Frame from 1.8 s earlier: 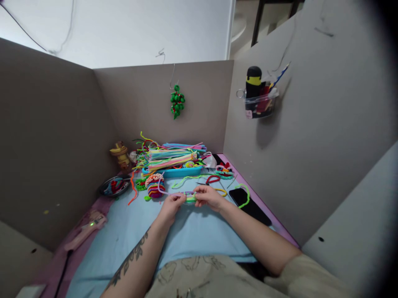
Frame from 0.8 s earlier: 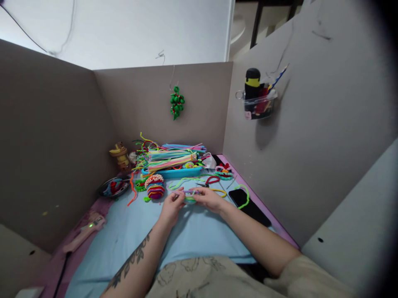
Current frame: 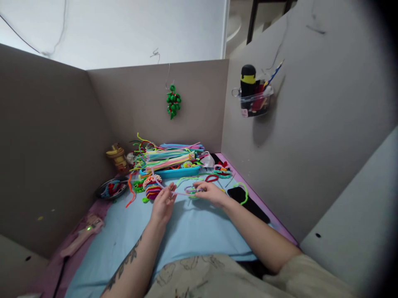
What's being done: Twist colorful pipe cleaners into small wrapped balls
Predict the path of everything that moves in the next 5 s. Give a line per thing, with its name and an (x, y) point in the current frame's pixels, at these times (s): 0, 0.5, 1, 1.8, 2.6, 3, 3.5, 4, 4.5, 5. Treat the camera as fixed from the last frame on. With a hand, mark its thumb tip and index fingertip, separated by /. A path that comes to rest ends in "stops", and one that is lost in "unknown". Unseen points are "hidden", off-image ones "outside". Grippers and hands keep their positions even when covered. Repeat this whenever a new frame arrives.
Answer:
green and lavender pipe cleaner ball: (191, 193) (197, 185) (189, 197) (191, 195) (188, 197) (190, 193) (187, 196) (187, 196) (191, 194) (190, 194)
left hand: (170, 188)/(170, 188) (177, 193)/(176, 189) (183, 198)/(184, 198) (188, 203)/(189, 195) (181, 197)/(183, 195) (177, 194)/(175, 191) (176, 196)/(178, 195) (179, 194)/(176, 193) (187, 203)/(190, 191) (188, 201)/(192, 195)
right hand: (194, 194)/(196, 194) (199, 188)/(202, 189) (193, 200)/(195, 198) (191, 198)/(190, 199) (191, 198)/(191, 198) (192, 194)/(192, 192) (191, 199)/(191, 198) (190, 200)/(191, 199) (192, 196)/(192, 197) (193, 197)/(190, 196)

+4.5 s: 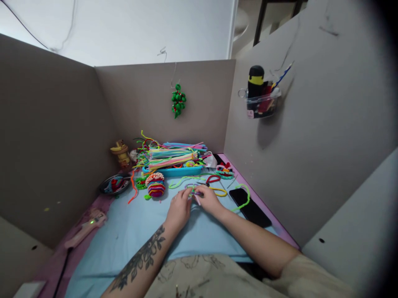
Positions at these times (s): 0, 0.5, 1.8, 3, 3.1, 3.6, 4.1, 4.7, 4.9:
left hand: (189, 202)/(192, 190) (190, 199)/(194, 194) (187, 194)/(184, 189) (188, 195)/(186, 198) (186, 194)/(184, 198) (189, 196)/(185, 188) (179, 189)/(180, 190) (183, 191)/(182, 193) (183, 191)/(182, 192)
right hand: (194, 196)/(194, 196) (195, 196)/(192, 195) (194, 191)/(195, 192) (194, 196)/(193, 194) (194, 197)/(190, 190) (193, 193)/(195, 193) (193, 193)/(194, 192) (198, 192)/(195, 189) (198, 192)/(196, 188)

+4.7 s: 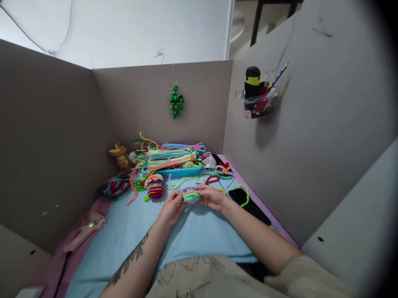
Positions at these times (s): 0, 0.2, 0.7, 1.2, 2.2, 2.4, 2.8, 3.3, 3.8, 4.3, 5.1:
right hand: (197, 193)/(195, 189) (197, 192)/(195, 189) (195, 195)/(196, 195) (194, 193)/(196, 195) (196, 197)/(195, 195) (196, 196)/(195, 195) (195, 198)/(194, 197) (195, 198)/(194, 197) (192, 201)/(186, 195) (192, 200)/(189, 197) (190, 201)/(187, 197)

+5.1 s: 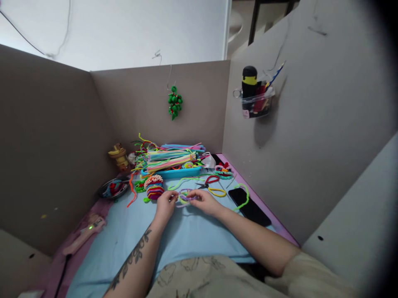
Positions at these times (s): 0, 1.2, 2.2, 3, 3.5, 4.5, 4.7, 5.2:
left hand: (176, 196)/(178, 195) (175, 197)/(179, 199) (180, 198)/(181, 198) (180, 198)/(178, 197) (181, 198)/(181, 197) (185, 199)/(186, 207) (184, 198)/(181, 191) (186, 199)/(183, 195)

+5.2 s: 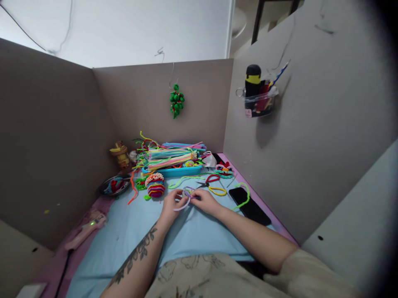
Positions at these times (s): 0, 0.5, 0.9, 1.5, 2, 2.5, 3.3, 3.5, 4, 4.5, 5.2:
left hand: (187, 197)/(184, 193) (187, 198)/(185, 194) (186, 196)/(185, 196) (186, 196)/(184, 190) (178, 189)/(178, 190) (181, 191)/(180, 191) (185, 195)/(184, 197) (185, 195)/(184, 196) (182, 191)/(181, 191) (174, 190)/(173, 187) (183, 194)/(180, 193)
right hand: (190, 200)/(190, 201) (191, 201)/(190, 202) (192, 199)/(192, 200) (195, 195)/(194, 196) (194, 196)/(195, 196) (196, 192)/(195, 192) (192, 198)/(193, 197) (192, 198)/(194, 197) (194, 194)/(195, 194) stops

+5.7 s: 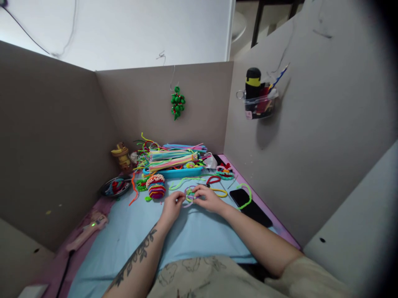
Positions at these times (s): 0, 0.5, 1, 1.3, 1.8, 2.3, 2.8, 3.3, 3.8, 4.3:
left hand: (185, 199)/(186, 198) (184, 197)/(184, 196) (185, 197)/(180, 189) (183, 197)/(180, 191) (183, 195)/(181, 194) (182, 196)/(183, 196) (183, 196)/(184, 195) (185, 194)/(181, 191) (186, 196)/(182, 192) (186, 195)/(187, 194)

